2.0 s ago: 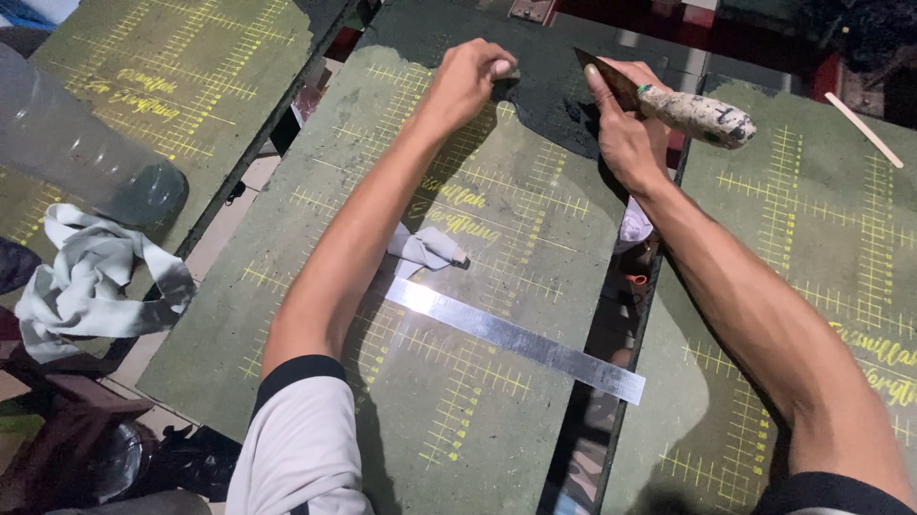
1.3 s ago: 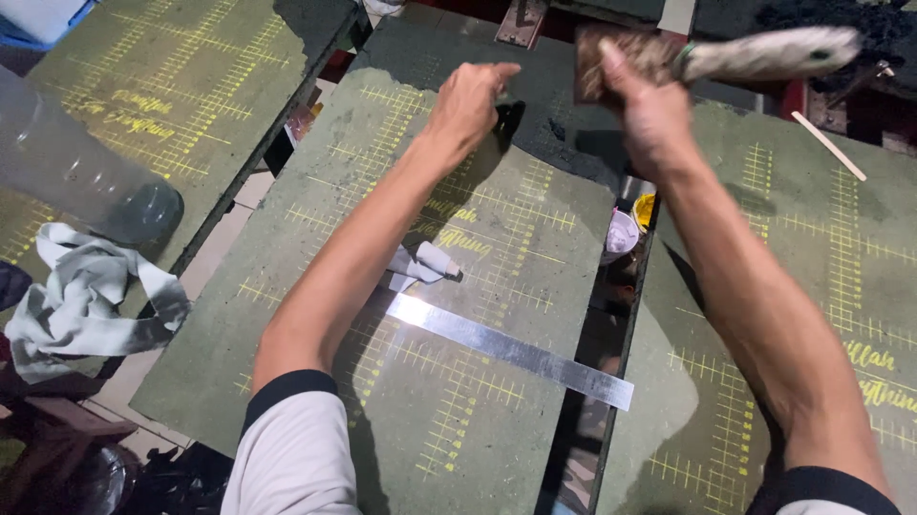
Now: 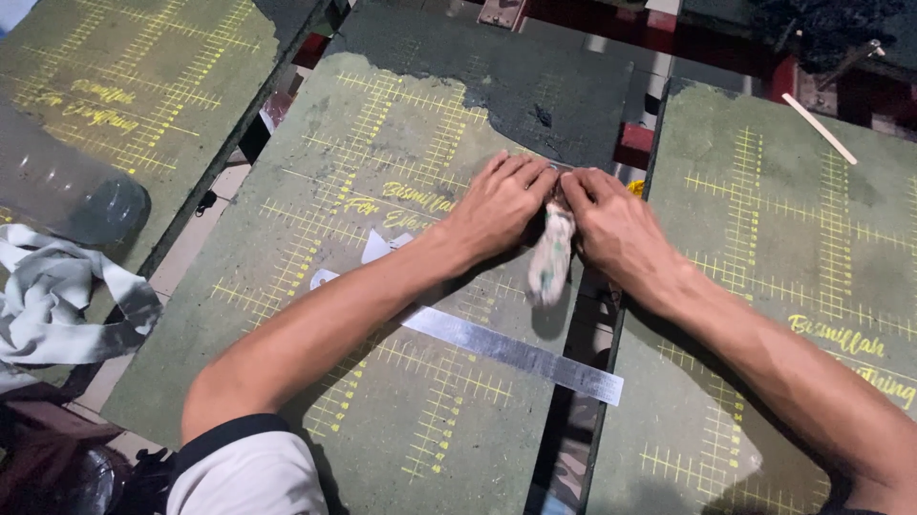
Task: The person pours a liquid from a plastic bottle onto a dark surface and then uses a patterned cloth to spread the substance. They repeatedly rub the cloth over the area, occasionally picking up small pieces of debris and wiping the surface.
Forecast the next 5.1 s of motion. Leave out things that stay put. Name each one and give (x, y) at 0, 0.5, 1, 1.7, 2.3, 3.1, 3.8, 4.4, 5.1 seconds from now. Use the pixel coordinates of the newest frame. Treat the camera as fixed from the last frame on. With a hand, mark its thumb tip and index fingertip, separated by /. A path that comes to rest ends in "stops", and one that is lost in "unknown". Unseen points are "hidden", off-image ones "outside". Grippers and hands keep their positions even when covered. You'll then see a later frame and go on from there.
scraper with paint-speckled handle: (555, 236) (550, 240) (545, 247) (539, 238) (537, 217) (532, 218) (536, 220) (535, 209) (535, 210)
left hand: (540, 198)/(551, 180) (541, 201)/(558, 174) (539, 203)/(551, 174) (545, 194)/(555, 170) (529, 184)/(546, 162) (530, 182)/(543, 164) (535, 183)/(548, 161) (529, 176)/(542, 161) (528, 176)/(545, 160)
right hand: (582, 207)/(567, 189) (581, 208)/(565, 187) (583, 216)/(569, 187) (574, 202)/(574, 182) (579, 188)/(568, 172) (571, 181)/(571, 184) (578, 181)/(573, 174) stops

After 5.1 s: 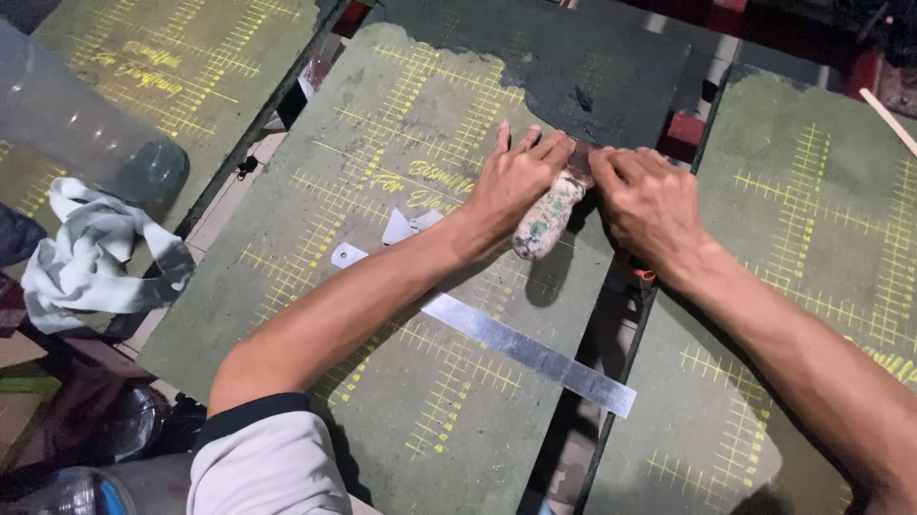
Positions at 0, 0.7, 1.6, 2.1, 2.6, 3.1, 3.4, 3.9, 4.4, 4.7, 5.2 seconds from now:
scraper with paint-speckled handle: (559, 199) (567, 190) (565, 194) (534, 199) (526, 183) (529, 180) (525, 169) (528, 180) (527, 180) (525, 176) (525, 172)
left hand: (555, 163)/(574, 146) (532, 183)/(563, 151) (554, 152)/(569, 139) (540, 157)/(548, 144) (532, 143)/(543, 132) (541, 146)/(539, 142) (536, 136)/(541, 134) (538, 141)/(543, 137) (536, 137)/(548, 127) (530, 142)/(546, 138) (536, 140)/(549, 130)
right hand: (609, 167)/(604, 162) (607, 167)/(601, 165) (602, 168)/(601, 162) (588, 165)/(584, 156) (576, 161)/(574, 139) (578, 159)/(578, 155) (577, 153)/(576, 149) stops

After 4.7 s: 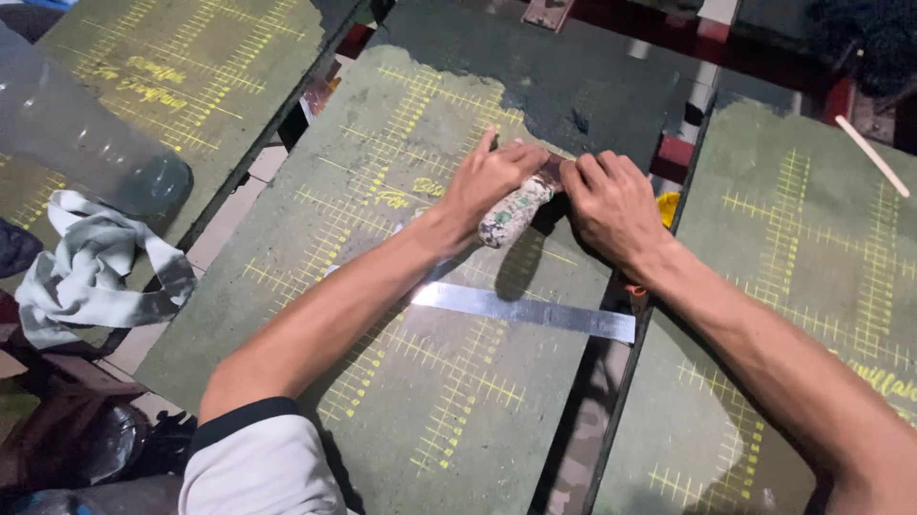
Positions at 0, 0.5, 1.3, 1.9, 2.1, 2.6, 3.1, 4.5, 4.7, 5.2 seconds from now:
scraper with paint-speckled handle: (527, 197) (527, 193) (540, 195) (534, 184) (536, 180) (570, 178) (547, 221) (603, 258) (605, 249) (617, 254)
left hand: (532, 164)/(548, 161) (539, 164)/(552, 154) (541, 167)/(552, 160) (510, 175)/(560, 146) (531, 175)/(557, 148) (553, 142)/(567, 117) (564, 166)/(565, 162) (604, 206)/(618, 195) (611, 202)/(623, 191) (613, 197)/(619, 189)
right hand: (575, 180)/(574, 176) (577, 178)/(576, 171) (580, 180)/(579, 176) (595, 176)/(582, 162) (598, 177)/(581, 159) (593, 145)/(590, 126) (594, 181)/(591, 168) (641, 220)/(637, 206) (645, 214)/(641, 202) (650, 212)/(642, 200)

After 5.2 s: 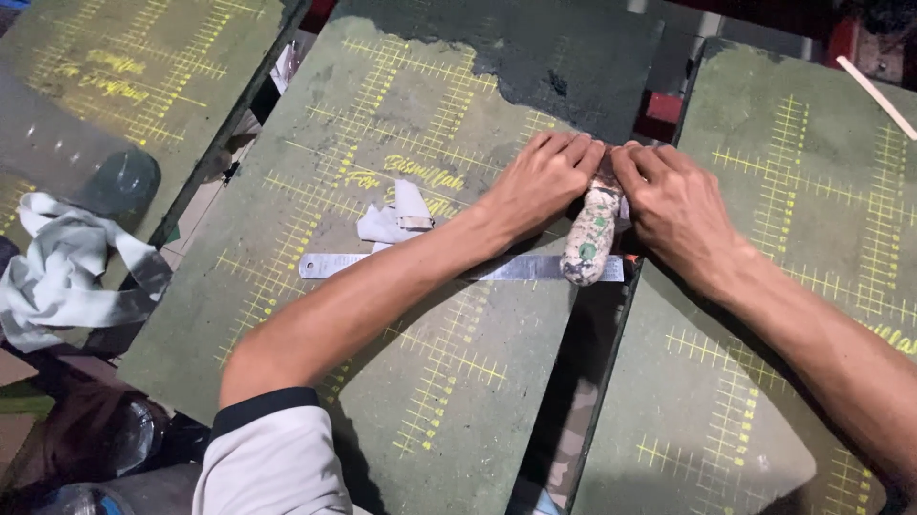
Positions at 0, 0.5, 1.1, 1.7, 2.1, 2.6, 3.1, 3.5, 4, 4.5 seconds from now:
scraper with paint-speckled handle: (598, 217) (602, 210) (595, 208) (601, 208) (616, 213) (610, 209) (581, 201) (575, 201) (568, 195) (569, 204)
left hand: (590, 156)/(596, 147) (593, 154)/(595, 148) (598, 151)/(597, 149) (587, 154)/(587, 152) (587, 151)/(590, 148) (586, 150)/(586, 147) (574, 142)/(575, 140) (568, 152)/(568, 147) (565, 137)/(565, 134) (563, 143)/(561, 142)
right hand: (630, 170)/(622, 158) (633, 170)/(621, 156) (637, 179)/(633, 162) (632, 174)/(627, 161) (632, 168)/(628, 158) (630, 164)/(619, 154) (615, 157)/(610, 148) (611, 163)/(608, 149) (608, 153)/(601, 141) (609, 156)/(602, 147)

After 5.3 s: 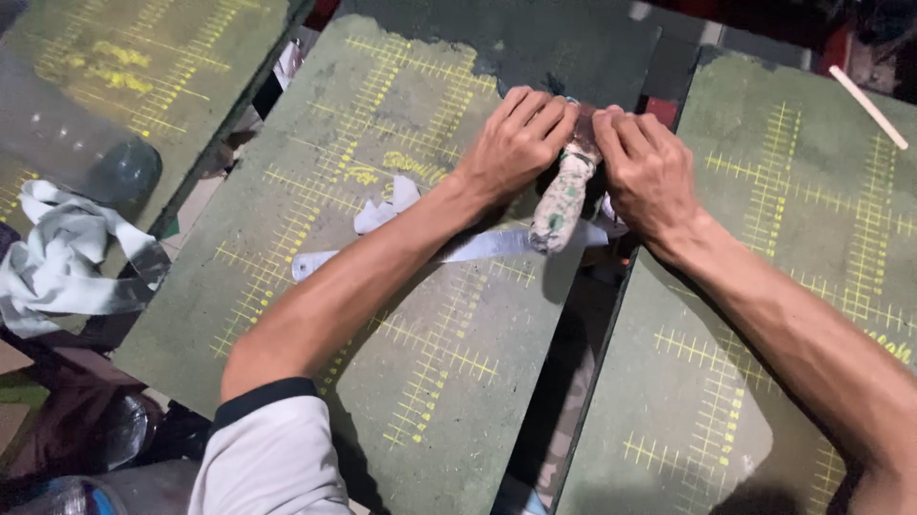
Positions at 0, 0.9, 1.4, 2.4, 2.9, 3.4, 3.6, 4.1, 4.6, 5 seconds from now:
scraper with paint-speckled handle: (569, 180) (557, 188) (598, 174) (635, 180) (641, 187) (642, 183) (641, 184) (630, 197) (615, 180) (565, 189)
steel ruler: (453, 250) (453, 250) (453, 250) (453, 250) (433, 249) (430, 250) (393, 261) (343, 290) stops
left hand: (557, 121)/(565, 114) (552, 131)/(551, 132) (565, 110)/(568, 109) (557, 184)/(546, 142) (568, 248)/(596, 203) (534, 255)/(570, 237) (523, 295)/(526, 275) (552, 167)/(546, 137) (546, 154)/(539, 102) (537, 140)/(551, 118)
right hand: (609, 139)/(600, 123) (595, 142)/(589, 140) (603, 134)/(595, 117) (613, 140)/(601, 107) (590, 169)/(603, 108) (604, 149)/(602, 107) (610, 145)/(601, 106) (596, 158)/(597, 118) (592, 135)/(583, 102) (577, 127)/(559, 108)

